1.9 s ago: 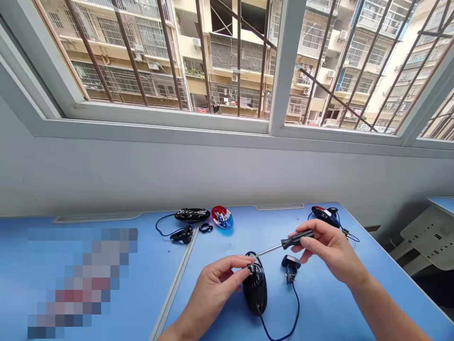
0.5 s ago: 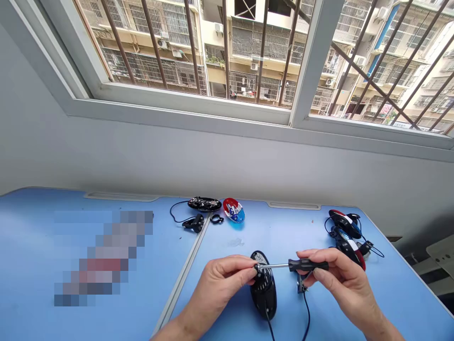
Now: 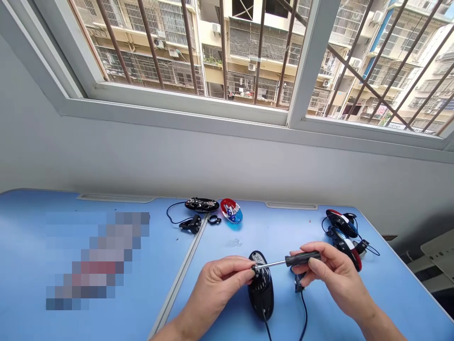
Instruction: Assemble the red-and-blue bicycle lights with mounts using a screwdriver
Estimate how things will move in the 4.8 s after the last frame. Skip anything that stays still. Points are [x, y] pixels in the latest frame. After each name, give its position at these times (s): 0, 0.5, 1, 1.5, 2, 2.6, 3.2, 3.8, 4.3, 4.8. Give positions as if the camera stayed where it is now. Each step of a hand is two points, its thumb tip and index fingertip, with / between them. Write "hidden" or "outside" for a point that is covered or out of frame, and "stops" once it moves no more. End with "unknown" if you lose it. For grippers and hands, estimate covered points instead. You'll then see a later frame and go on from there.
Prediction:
black-handled screwdriver: [293, 260] [291, 265] [291, 267] [293, 266] [264, 244] [257, 246] [257, 248] [261, 244] [259, 244] [260, 250]
black, red and blue bicycle light with mount and wired switch: [260, 286] [260, 286] [259, 286] [260, 286] [261, 282] [271, 280] [275, 281] stops
left hand: [255, 272]/[259, 280] [251, 276]/[262, 274] [250, 275]/[262, 277] [252, 278]/[264, 279] [244, 265]/[252, 265] [248, 273]/[250, 272] [251, 271]/[255, 274] [254, 277]/[252, 270] [253, 271]/[251, 274] [251, 271]/[252, 274]
right hand: [310, 257]/[300, 250] [306, 255]/[293, 258] [304, 270]/[292, 258] [310, 260]/[296, 255] [271, 246]/[266, 235] [265, 251]/[256, 229] [263, 249]/[252, 233] [266, 247]/[256, 225] [267, 247]/[254, 232] [264, 249]/[256, 240]

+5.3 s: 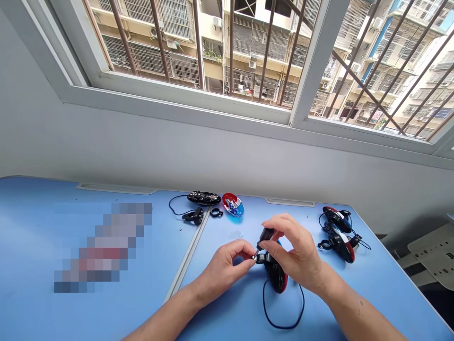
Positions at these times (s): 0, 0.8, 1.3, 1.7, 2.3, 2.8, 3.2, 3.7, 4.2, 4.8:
right hand: [268, 240]/[262, 227] [268, 245]/[257, 231] [269, 246]/[258, 231] [272, 246]/[259, 233] [272, 247]/[256, 235] [274, 248]/[255, 233] [267, 253]/[251, 237] [270, 242]/[260, 226] [272, 242]/[264, 226] [268, 243]/[259, 223]

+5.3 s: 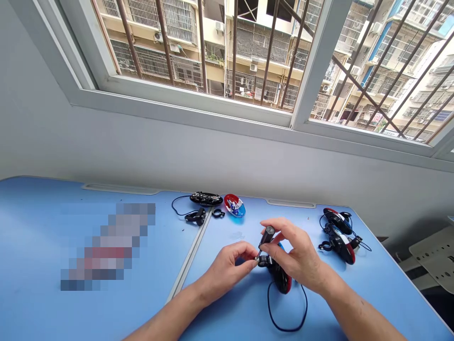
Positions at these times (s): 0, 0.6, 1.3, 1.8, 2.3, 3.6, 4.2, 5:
black-handled screwdriver: [266, 239] [269, 234] [271, 227] [272, 226] [280, 233] [279, 247] stops
black, red and blue bicycle light with mount and wired switch: [281, 269] [280, 270] [267, 269] [266, 268] stops
left hand: [257, 261]/[256, 264] [256, 265]/[258, 267] [253, 257]/[253, 252] [256, 254]/[256, 253] [255, 256]/[263, 258] stops
right hand: [267, 244]/[259, 225] [276, 235]/[266, 215] [277, 222]/[279, 208] [278, 219]/[281, 207] [283, 232]/[283, 220] [290, 250]/[283, 246] [293, 249]/[288, 239] [291, 249]/[286, 239]

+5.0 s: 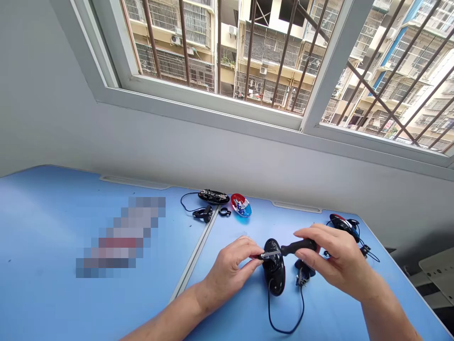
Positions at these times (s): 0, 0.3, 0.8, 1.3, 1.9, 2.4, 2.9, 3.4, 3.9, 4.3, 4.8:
black-handled screwdriver: [289, 248] [286, 249] [288, 250] [288, 249] [286, 250] [287, 251] [286, 251] [282, 254] stops
black, red and blue bicycle light with mount and wired switch: [274, 267] [274, 267] [274, 268] [274, 269] [276, 270] [278, 271] [279, 271] [281, 275] [282, 276] [282, 276] [285, 279]
left hand: [261, 257]/[269, 260] [261, 257]/[269, 260] [260, 257]/[269, 260] [259, 257]/[269, 259] [259, 259]/[268, 264] [261, 259]/[268, 266] [261, 262]/[269, 266] [260, 266]/[271, 269] [263, 267]/[272, 270] [263, 267]/[272, 272] [265, 270]/[272, 275]
right hand: [300, 252]/[294, 242] [298, 252]/[290, 248] [306, 256]/[295, 250] [299, 254]/[295, 250] [298, 256]/[293, 251] [294, 252]/[296, 249] [301, 257]/[288, 242] [292, 258]/[284, 242] [293, 256]/[284, 238] [301, 253]/[289, 239] [298, 256]/[283, 241]

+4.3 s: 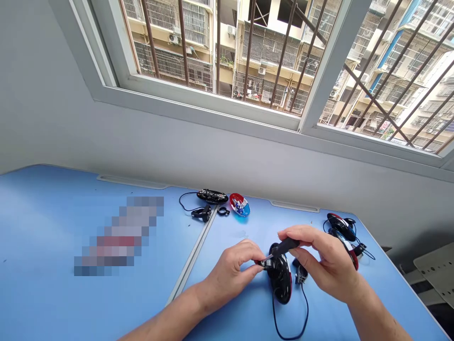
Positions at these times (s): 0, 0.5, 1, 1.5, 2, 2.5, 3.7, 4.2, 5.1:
black, red and blue bicycle light with mount and wired switch: [280, 274] [283, 276] [284, 277] [283, 277] [283, 277] [284, 279] [287, 282] stops
left hand: [261, 265]/[270, 270] [263, 268]/[270, 273] [263, 267]/[272, 271] [264, 268]/[273, 271] [262, 268]/[271, 270] [261, 268]/[269, 272] [260, 273]/[271, 274] [259, 272]/[270, 276] [261, 276]/[269, 280]
right hand: [298, 250]/[286, 236] [296, 253]/[281, 238] [289, 252]/[292, 247] [292, 254]/[280, 242] [287, 257]/[282, 249] [293, 255]/[279, 240] [281, 258]/[284, 253] [282, 253]/[280, 245] [285, 249]/[285, 243]

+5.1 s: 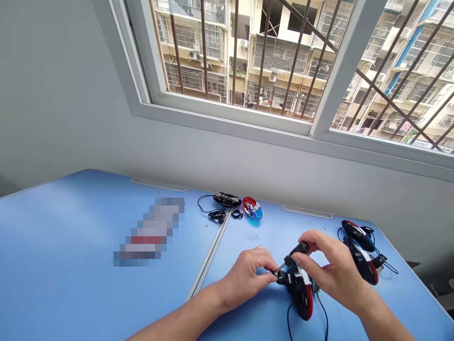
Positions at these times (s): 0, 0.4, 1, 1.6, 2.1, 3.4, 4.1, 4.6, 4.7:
black-handled screwdriver: [294, 255] [291, 252] [293, 258] [293, 256] [292, 257] [298, 241] stops
black, red and blue bicycle light with mount and wired switch: [300, 289] [299, 289] [299, 290] [300, 291] [299, 290] [268, 265] stops
left hand: [273, 279]/[281, 283] [273, 279]/[281, 282] [273, 276]/[281, 279] [273, 277]/[282, 281] [272, 277]/[281, 282] [268, 245]/[267, 237] [272, 249]/[266, 244] [270, 246]/[270, 246] [270, 246]/[268, 245]
right hand: [297, 252]/[297, 247] [305, 254]/[291, 234] [298, 260]/[288, 247] [294, 258]/[290, 249] [304, 257]/[289, 239] [305, 246]/[302, 245] [306, 243]/[301, 244] stops

